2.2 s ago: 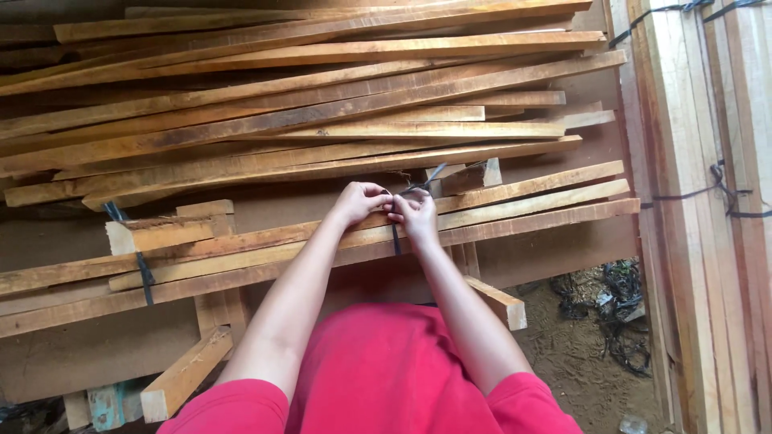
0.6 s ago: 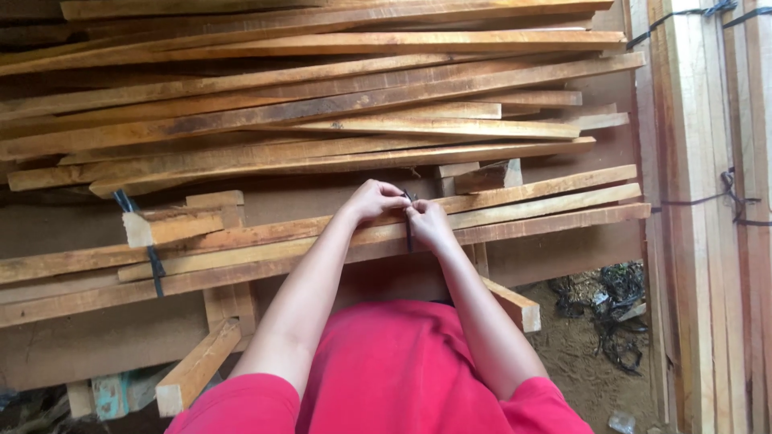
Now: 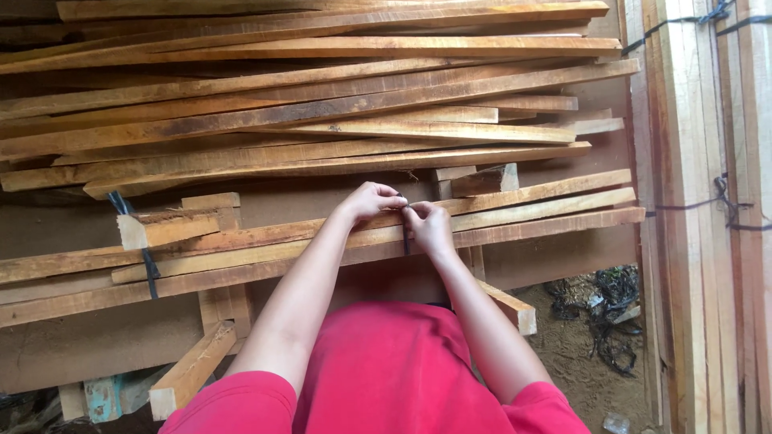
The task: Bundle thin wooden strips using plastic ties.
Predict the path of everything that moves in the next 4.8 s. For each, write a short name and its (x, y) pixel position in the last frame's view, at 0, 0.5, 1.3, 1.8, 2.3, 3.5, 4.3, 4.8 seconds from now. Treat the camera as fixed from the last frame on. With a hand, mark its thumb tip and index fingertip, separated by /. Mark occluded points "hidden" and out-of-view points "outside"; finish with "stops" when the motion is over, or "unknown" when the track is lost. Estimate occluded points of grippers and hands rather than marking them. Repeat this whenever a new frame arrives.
tied bundle of wooden strips: (317, 245) (317, 245) (317, 245) (317, 245) (324, 244) (308, 232) (313, 237) (327, 258)
dark blue plastic tie: (407, 209) (402, 206) (400, 202) (400, 203) (404, 206) (399, 216) (404, 222) (433, 248)
left hand: (407, 205)/(405, 203) (402, 193)/(398, 192) (405, 191)/(401, 191) (400, 188)/(400, 190) (380, 195)/(376, 188) (334, 222)/(327, 202) (339, 223)/(329, 207) (322, 283)/(316, 236)
right hand: (402, 214)/(403, 214) (405, 222)/(409, 228) (392, 216)/(404, 226) (403, 220)/(408, 228) (399, 220)/(407, 228) (356, 234)/(358, 205) (360, 234)/(365, 210) (373, 277)/(372, 232)

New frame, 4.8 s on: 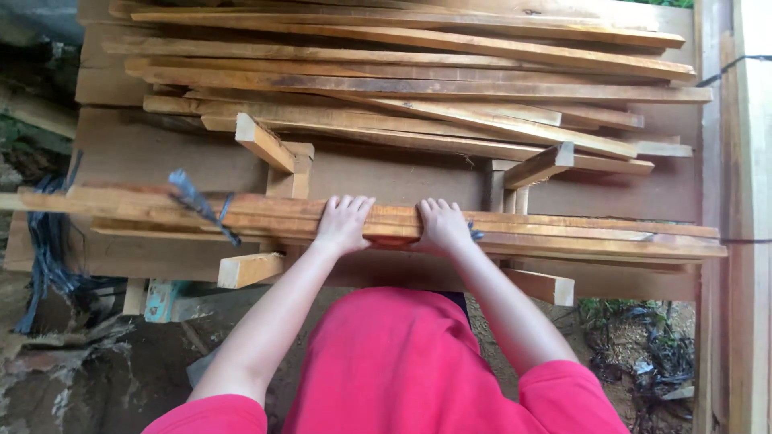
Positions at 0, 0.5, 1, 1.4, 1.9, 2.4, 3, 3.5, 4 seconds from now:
tied bundle of wooden strips: (374, 225) (373, 232) (371, 234) (366, 232) (358, 228) (357, 233) (353, 229) (354, 234) (357, 241)
dark blue plastic tie: (475, 234) (473, 249) (475, 254) (473, 251) (447, 247) (453, 251) (452, 220) (449, 247) (453, 259)
left hand: (364, 244)/(370, 200) (362, 248)/(370, 213) (370, 255)/(373, 210) (341, 251)/(336, 259) (342, 209)/(347, 225) (341, 222)/(357, 229) (339, 215)/(359, 228) (348, 216)/(359, 228) (352, 237)/(361, 239)
right hand: (412, 249)/(421, 209) (409, 257)/(417, 216) (409, 259)/(417, 220) (408, 260)/(414, 219) (376, 223)/(402, 222) (370, 230)/(380, 215) (358, 250)/(358, 220) (360, 211)/(378, 218) (386, 224)/(408, 237)

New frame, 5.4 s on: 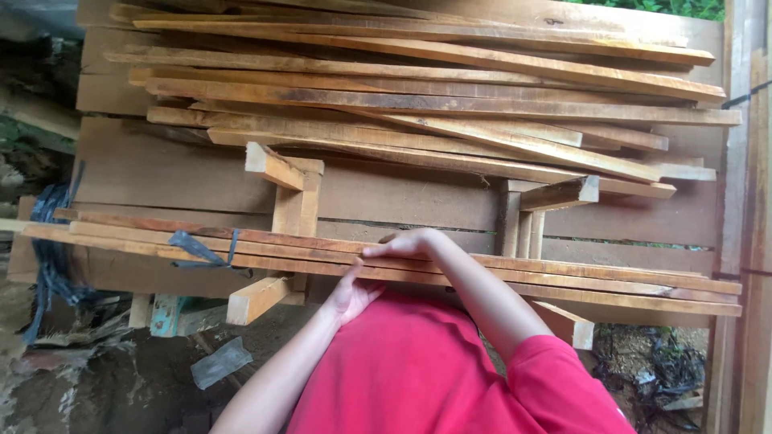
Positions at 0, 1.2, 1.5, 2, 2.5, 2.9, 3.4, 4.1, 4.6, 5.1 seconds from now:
tied bundle of wooden strips: (374, 260) (372, 249) (378, 242) (381, 225) (377, 226) (376, 225) (375, 222) (372, 222) (373, 219) (367, 222)
dark blue plastic tie: hidden (470, 269) (474, 257) (484, 206) stops
left hand: (359, 249)/(376, 257) (345, 245)/(363, 255) (352, 237)/(367, 258) (363, 218)/(361, 231) (358, 216)/(362, 226) (355, 211)/(365, 227) (363, 211)/(364, 225) (364, 214)/(360, 230) (361, 218)/(365, 227) (352, 219)/(354, 225)
right hand: (364, 255)/(379, 248) (400, 278)/(404, 231) (401, 267)/(408, 225) (409, 225)/(418, 196) (415, 262)/(417, 200) (423, 261)/(424, 199) (424, 259)/(425, 198) (423, 258)/(423, 199) (404, 218)/(430, 214) (400, 221)/(423, 213)

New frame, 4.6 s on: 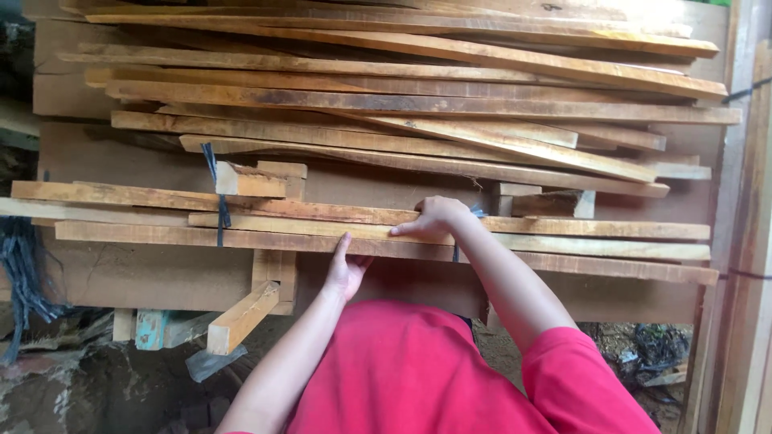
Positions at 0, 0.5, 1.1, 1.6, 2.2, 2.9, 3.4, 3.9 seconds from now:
dark blue plastic tie: (470, 215) (468, 214) (472, 224) (450, 222) (448, 222) (451, 226) (444, 221) (445, 216)
left hand: (347, 229)/(351, 234) (337, 229)/(340, 233) (337, 229)/(347, 234) (332, 226)/(344, 232) (327, 229)/(342, 232) (281, 241)/(297, 244) (278, 228)/(301, 229) (289, 223)/(304, 225)
right hand: (391, 233)/(418, 223) (387, 235)/(412, 221) (387, 221)/(414, 225) (430, 222)/(454, 224) (431, 230)/(450, 224) (448, 238)/(463, 227) (451, 272)/(451, 205) (457, 266)/(453, 206)

